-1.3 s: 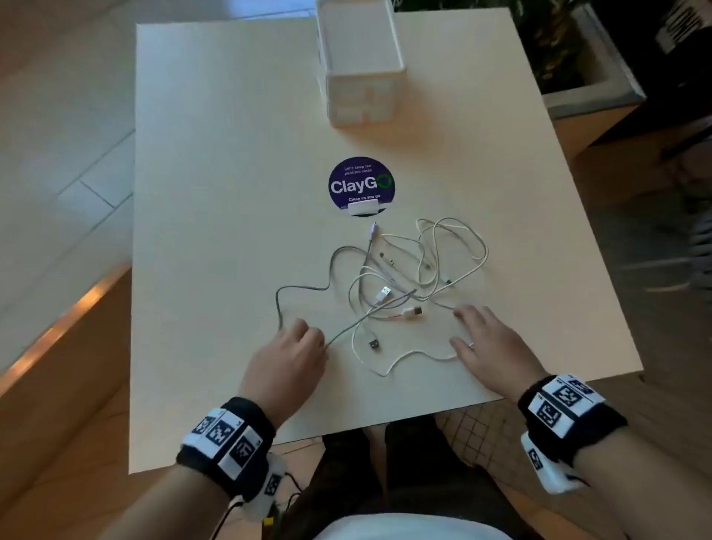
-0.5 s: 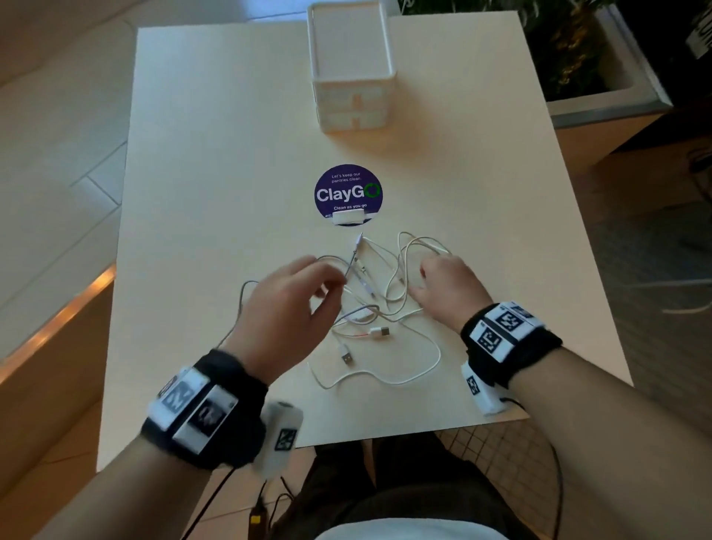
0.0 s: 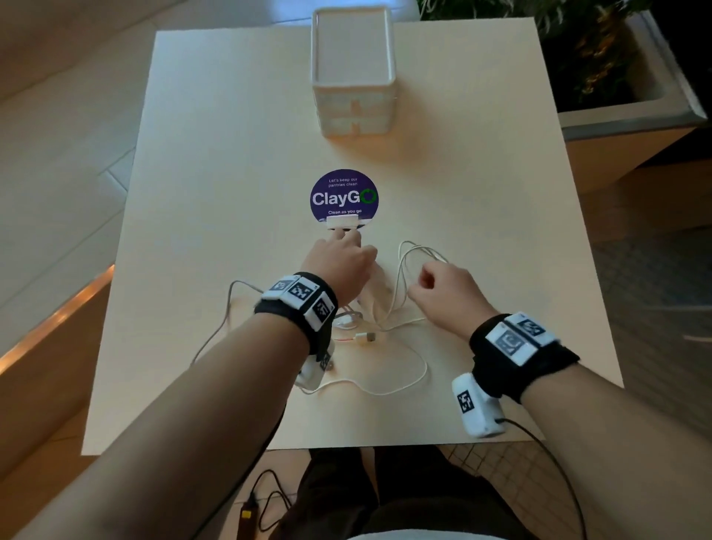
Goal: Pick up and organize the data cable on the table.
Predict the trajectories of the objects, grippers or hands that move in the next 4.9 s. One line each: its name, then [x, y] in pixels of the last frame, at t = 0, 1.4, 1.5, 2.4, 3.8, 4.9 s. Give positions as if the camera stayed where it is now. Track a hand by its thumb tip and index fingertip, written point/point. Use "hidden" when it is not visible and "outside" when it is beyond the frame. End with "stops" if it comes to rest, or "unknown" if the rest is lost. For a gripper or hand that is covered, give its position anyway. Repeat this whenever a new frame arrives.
bunch of white and grey data cables: [384, 310] [372, 299] [381, 296] [395, 272] [372, 280] [343, 266]
left hand: [362, 266]/[365, 260] [410, 220]/[385, 239] [419, 248]/[396, 264] [371, 259]/[382, 250] [359, 180]/[373, 161] [345, 186]/[344, 179]
right hand: [416, 290]/[424, 295] [413, 192]/[380, 199] [423, 186]/[404, 210] [475, 191]/[471, 216] [418, 189]/[414, 216] [356, 159]/[329, 196]

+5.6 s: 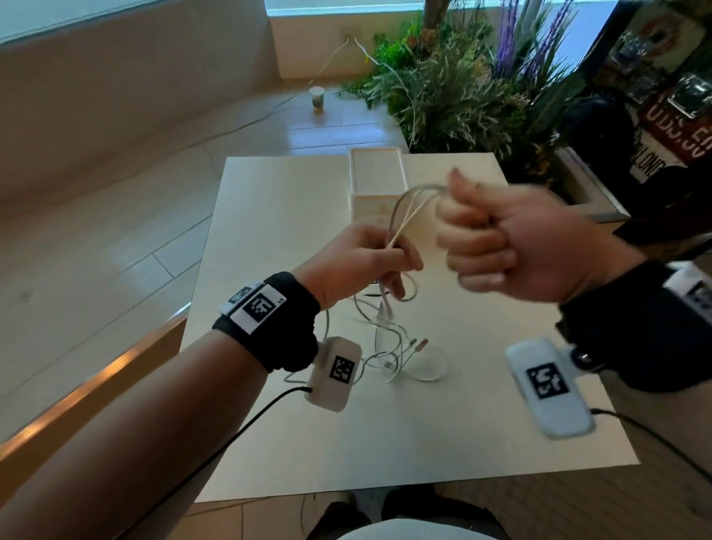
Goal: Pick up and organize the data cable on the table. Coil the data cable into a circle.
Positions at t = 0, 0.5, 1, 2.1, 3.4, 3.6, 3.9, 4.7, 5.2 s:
bunch of white and grey data cables: [389, 289] hidden hidden [414, 258] [417, 264] [412, 261] [400, 269] [432, 306] [376, 325]

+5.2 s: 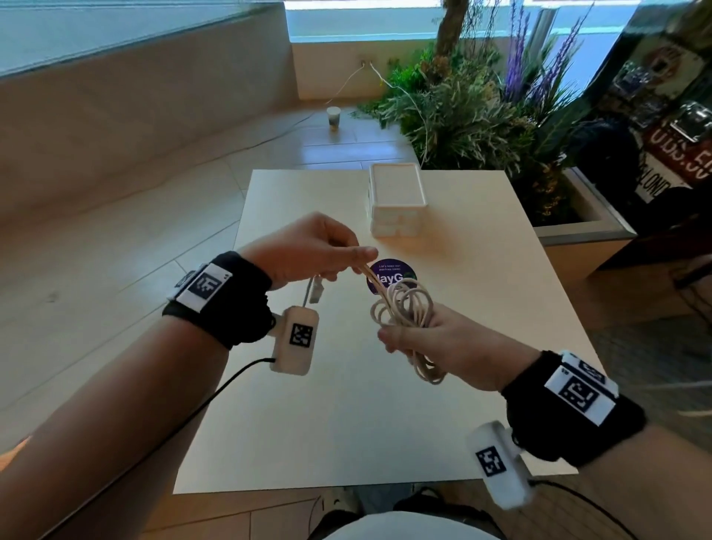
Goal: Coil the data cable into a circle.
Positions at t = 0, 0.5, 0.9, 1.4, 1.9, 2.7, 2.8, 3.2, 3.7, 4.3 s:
bunch of white and grey data cables: [409, 317] [430, 283] [433, 273] [443, 271] [456, 289] [433, 297] [426, 292] [403, 317] [397, 340] [414, 304]
left hand: [378, 251]/[358, 270] [396, 274]/[404, 288] [413, 309]/[424, 279] [425, 330]/[425, 332] [360, 307]/[352, 328] [398, 302]/[401, 305] [404, 301]/[402, 308] [397, 320]/[364, 326] [413, 287]/[393, 300] [411, 282]/[402, 280]
right hand: [379, 333]/[390, 346] [398, 262]/[402, 292] [407, 261]/[388, 276] [427, 209]/[440, 239] [426, 229]/[443, 273] [412, 254]/[424, 295] [407, 250]/[412, 297] [366, 306]/[391, 324] [374, 339]/[371, 343] [436, 277]/[396, 317]

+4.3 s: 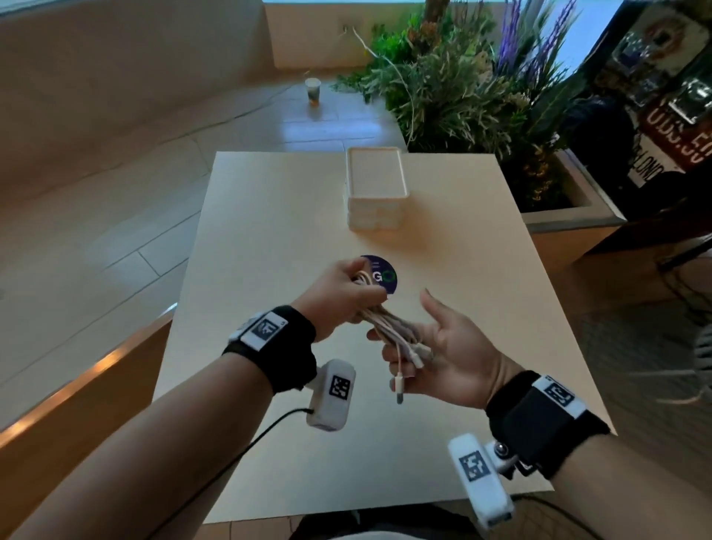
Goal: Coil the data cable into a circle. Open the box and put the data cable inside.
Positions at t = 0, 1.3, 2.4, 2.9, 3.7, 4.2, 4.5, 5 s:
bunch of white and grey data cables: [387, 323] [429, 276] [401, 241] [369, 236] [371, 228] [368, 230] stops
left hand: [384, 296]/[375, 293] [385, 222]/[378, 234] [387, 265]/[381, 272] [378, 276]/[379, 277] [383, 276]/[380, 278] [378, 272]/[384, 271] [376, 276]/[381, 281] [386, 276]/[385, 279]
right hand: [412, 292]/[366, 338] [432, 292]/[451, 302] [407, 250]/[422, 257] [389, 247]/[391, 247] [393, 235]/[394, 231] [358, 246]/[373, 226] [365, 252]/[373, 231] [370, 246]/[368, 222]

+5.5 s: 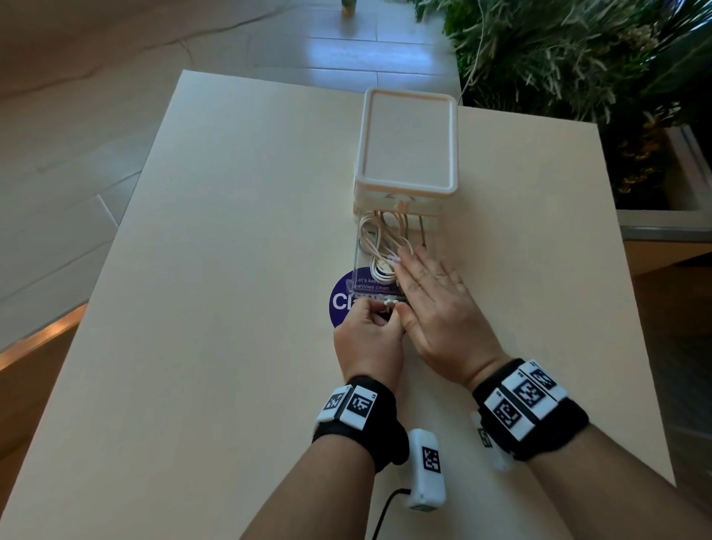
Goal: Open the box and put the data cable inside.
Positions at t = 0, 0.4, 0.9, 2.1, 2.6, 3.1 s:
bunch of white and grey data cables: [386, 245] [387, 244] [384, 225] [372, 239] [394, 223] hidden
clear plastic drawer: [390, 256] [392, 256] [395, 232] [388, 243] [395, 228] [397, 216]
left hand: [395, 307]/[393, 315] [399, 304]/[394, 310] [401, 261]/[396, 268] [386, 291]/[392, 295] [398, 244]/[391, 252] [407, 217]/[396, 224]
right hand: [399, 304]/[399, 263] [412, 315]/[397, 272] [416, 272]/[403, 234] [371, 240]/[369, 209] [486, 339]/[471, 334] [492, 461]/[486, 461]

